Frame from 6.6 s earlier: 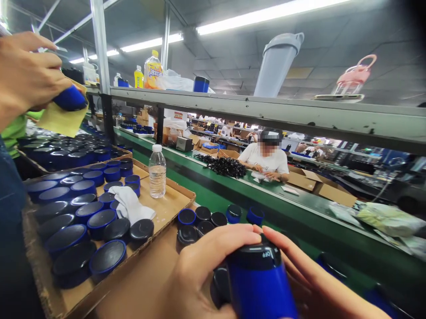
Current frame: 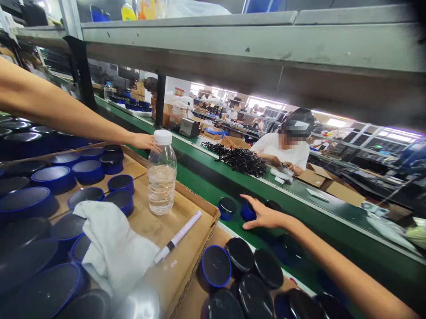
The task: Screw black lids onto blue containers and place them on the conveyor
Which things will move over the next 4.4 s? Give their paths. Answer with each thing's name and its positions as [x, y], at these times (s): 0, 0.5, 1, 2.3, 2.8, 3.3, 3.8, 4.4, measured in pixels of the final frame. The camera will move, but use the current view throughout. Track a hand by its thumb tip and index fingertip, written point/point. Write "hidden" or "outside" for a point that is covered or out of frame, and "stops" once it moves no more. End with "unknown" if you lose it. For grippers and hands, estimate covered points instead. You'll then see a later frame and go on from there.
blue container with black lid: [226, 208] [233, 214] [249, 243] [250, 250] stops
blue container with black lid: hidden hidden hidden [319, 273] [378, 274] hidden hidden hidden
right hand: [246, 217]/[242, 199] [230, 221]/[232, 206] [247, 257]/[243, 229] [324, 281]/[299, 250] [365, 273]/[355, 256] unknown

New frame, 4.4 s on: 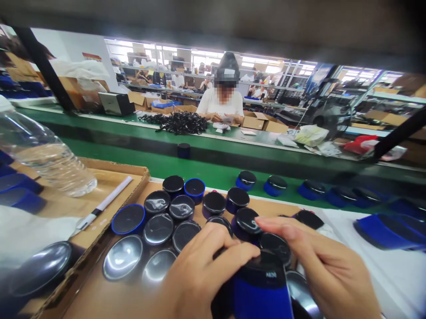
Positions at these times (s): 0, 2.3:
blue container with black lid: [261, 285] [257, 271]
left hand: [249, 299]/[260, 254] [249, 284]/[255, 244]
right hand: [288, 231]/[264, 233] [259, 252]/[231, 228]

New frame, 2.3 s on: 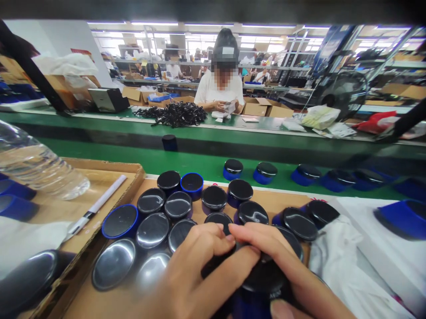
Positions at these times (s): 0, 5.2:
blue container with black lid: [261, 288] [269, 280]
left hand: [252, 303]/[257, 251] [242, 292]/[244, 242]
right hand: [262, 265]/[226, 233] [301, 270]/[258, 218]

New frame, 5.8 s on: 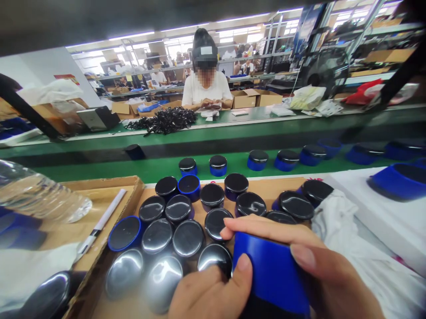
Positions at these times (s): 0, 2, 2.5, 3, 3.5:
blue container with black lid: [270, 276] [253, 262] [242, 253] [246, 255] [219, 159]
left hand: [237, 298]/[253, 267] [256, 296]/[231, 222] [207, 262]/[235, 220] [203, 239]/[230, 211] [213, 226]/[204, 202]
right hand: [280, 244]/[232, 228] [239, 209]/[210, 238] [248, 210]/[211, 291] [244, 210]/[231, 295] [212, 162]/[225, 150]

